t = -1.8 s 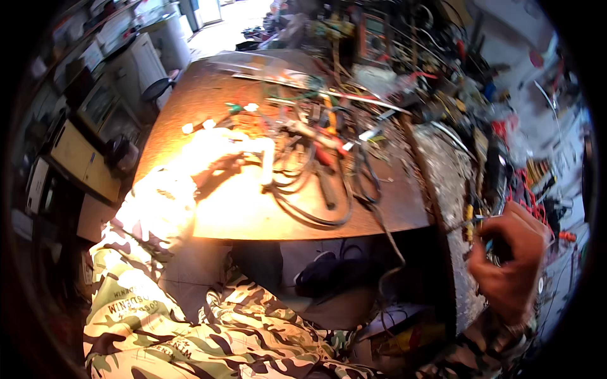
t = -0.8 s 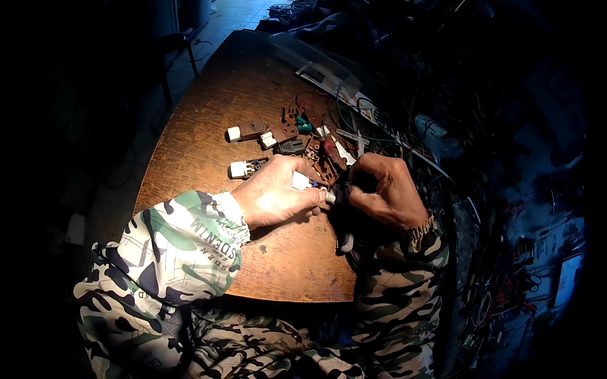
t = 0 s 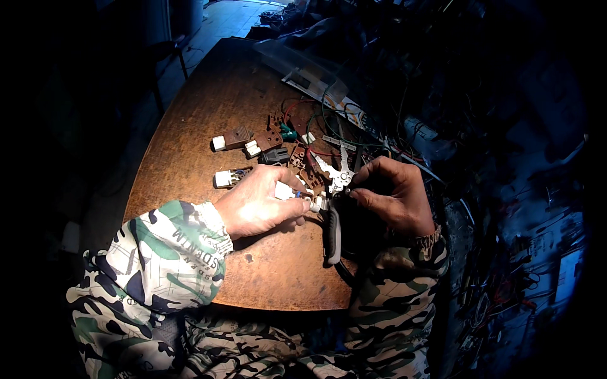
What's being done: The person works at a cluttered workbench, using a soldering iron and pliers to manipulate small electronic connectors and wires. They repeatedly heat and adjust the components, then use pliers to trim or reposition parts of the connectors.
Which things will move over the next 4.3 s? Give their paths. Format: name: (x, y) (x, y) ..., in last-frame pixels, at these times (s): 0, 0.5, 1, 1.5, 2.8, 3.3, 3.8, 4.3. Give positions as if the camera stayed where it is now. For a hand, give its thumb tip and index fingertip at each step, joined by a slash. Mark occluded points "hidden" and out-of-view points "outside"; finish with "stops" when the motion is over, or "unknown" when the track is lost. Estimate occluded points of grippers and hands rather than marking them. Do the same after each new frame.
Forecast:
right hand: (354, 196)/(356, 183) (358, 204)/(348, 190) (357, 188)/(352, 179) (324, 208)/(322, 197) (318, 209)/(321, 204) (313, 207)/(323, 204) (313, 209)/(326, 205) (410, 193)/(406, 181)

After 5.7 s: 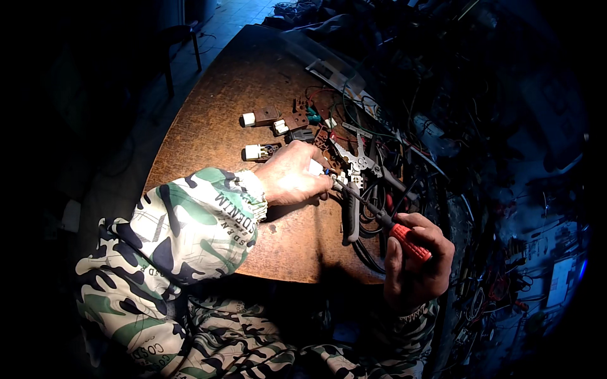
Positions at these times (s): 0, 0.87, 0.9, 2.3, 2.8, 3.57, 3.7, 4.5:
white and brown connector on black cord: (322, 170) (325, 180) (326, 180) (322, 184) stops
red-handled screwdriver: (396, 231) (367, 253) (368, 253) (359, 255) stops
left hand: (329, 185)/(321, 174) (328, 188)/(322, 176) (328, 188)/(322, 177) (325, 192)/(319, 179) stops
right hand: (385, 239)/(417, 227) (358, 265)/(388, 263) (357, 265)/(388, 264) (354, 268)/(368, 259) stops

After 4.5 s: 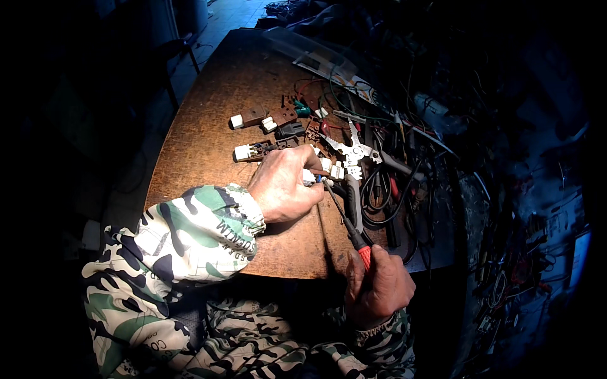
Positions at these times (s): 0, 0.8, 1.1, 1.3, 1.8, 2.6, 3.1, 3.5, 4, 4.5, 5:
red-handled screwdriver: (361, 247) (359, 242) (361, 241) (362, 239) (356, 239) (357, 236) (364, 237) (363, 239) (384, 238) (432, 138) (336, 193)
right hand: (356, 260)/(373, 246) (350, 251)/(372, 238) (351, 255)/(372, 239) (349, 249)/(371, 238) (344, 249)/(369, 235) (349, 245)/(368, 236) (355, 244)/(376, 234) (355, 251)/(357, 243) (372, 252)/(390, 239) (419, 134)/(429, 127) (334, 187)/(337, 174)

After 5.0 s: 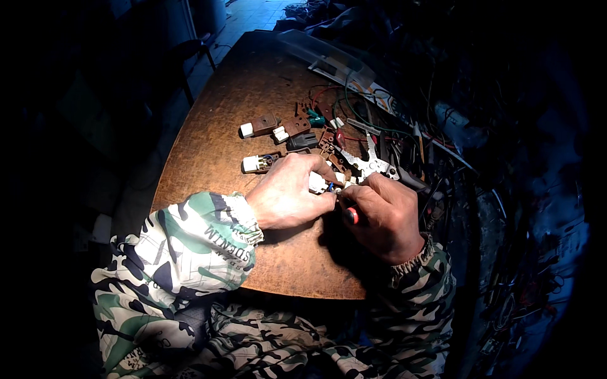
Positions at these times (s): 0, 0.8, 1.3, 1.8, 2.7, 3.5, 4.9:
white and brown connector on black cord: (324, 185) (328, 185) (330, 186) (322, 186) (293, 181) (291, 177) (293, 174)
red-handled screwdriver: (350, 213) (340, 210) (355, 203) (432, 225) (371, 269) (383, 248) (342, 263)
left hand: (330, 199)/(326, 183) (326, 191)/(328, 179) (329, 197)/(330, 183) (330, 198)/(327, 184) (306, 197)/(304, 180) (305, 195)/(301, 175) (308, 189)/(306, 173)
right hand: (348, 205)/(352, 193) (345, 200)/(349, 197) (348, 195)/(357, 188) (403, 231)/(453, 213) (362, 287)/(388, 284) (376, 275)/(401, 267) (323, 294)/(347, 291)

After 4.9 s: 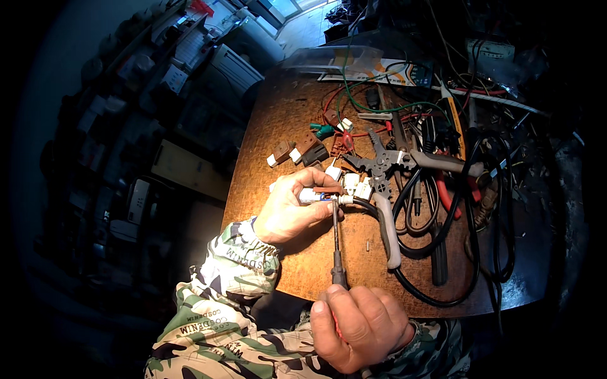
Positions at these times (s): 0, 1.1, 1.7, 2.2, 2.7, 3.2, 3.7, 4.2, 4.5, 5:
white and brown connector on black cord: (319, 195) (341, 188) (340, 192) (347, 192) (333, 190) (343, 189) (346, 187) (351, 188) (345, 187) (338, 187)
red-handled screwdriver: (339, 280) (372, 286) (369, 286) (436, 250) (475, 214) (362, 207) (360, 208) (364, 207) (364, 205) (358, 158)
left hand: (333, 206)/(335, 190) (340, 200)/(338, 193) (336, 200)/(334, 192) (340, 202)/(333, 194) (342, 201)/(344, 176) (350, 201)/(352, 181) (350, 200)/(350, 176) (350, 198)/(350, 177) (348, 198)/(347, 176) (346, 197)/(343, 177)
right hand: (331, 305)/(314, 306) (366, 297)/(370, 298) (365, 300)/(367, 301) (441, 251)/(492, 216) (506, 173)/(512, 136) (355, 204)/(358, 195) (353, 198)/(352, 196) (357, 198)/(353, 194) (357, 198)/(352, 193) (333, 152)/(347, 158)

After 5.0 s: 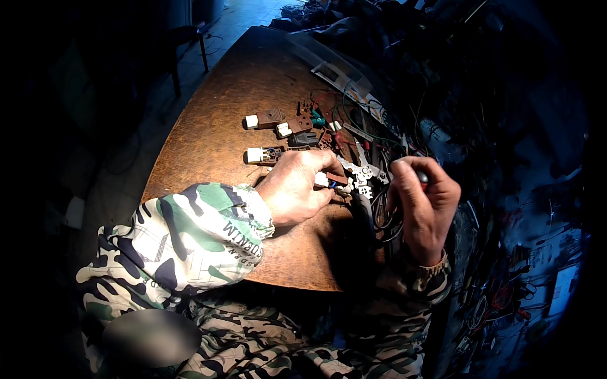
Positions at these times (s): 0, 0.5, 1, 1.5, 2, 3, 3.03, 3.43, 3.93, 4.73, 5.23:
white and brown connector on black cord: (328, 180) (336, 194) (343, 204) (341, 208) (344, 211) (328, 185) (327, 185) (324, 179) (320, 176) (325, 175) (324, 168)
red-handled screwdriver: (415, 176) (436, 171) (402, 180) (370, 175) (369, 182) (435, 142) (436, 142) (434, 140) (382, 163) (451, 146) (434, 151)
left hand: (335, 192)/(337, 174) (336, 199)/(341, 186) (345, 207)/(354, 194) (342, 208)/(345, 199) (345, 209)/(347, 201) (333, 197)/(340, 177) (334, 197)/(341, 177) (338, 195)/(340, 174) (330, 189)/(332, 174) (327, 183)/(337, 167) (332, 184)/(333, 167)
right hand: (399, 164)/(393, 170) (430, 151)/(417, 162) (377, 195)/(375, 182) (363, 204)/(355, 193) (368, 206)/(368, 202) (429, 146)/(425, 144) (430, 147)/(426, 144) (430, 147)/(427, 141) (378, 178)/(378, 171) (452, 130)/(432, 138) (442, 128)/(428, 140)

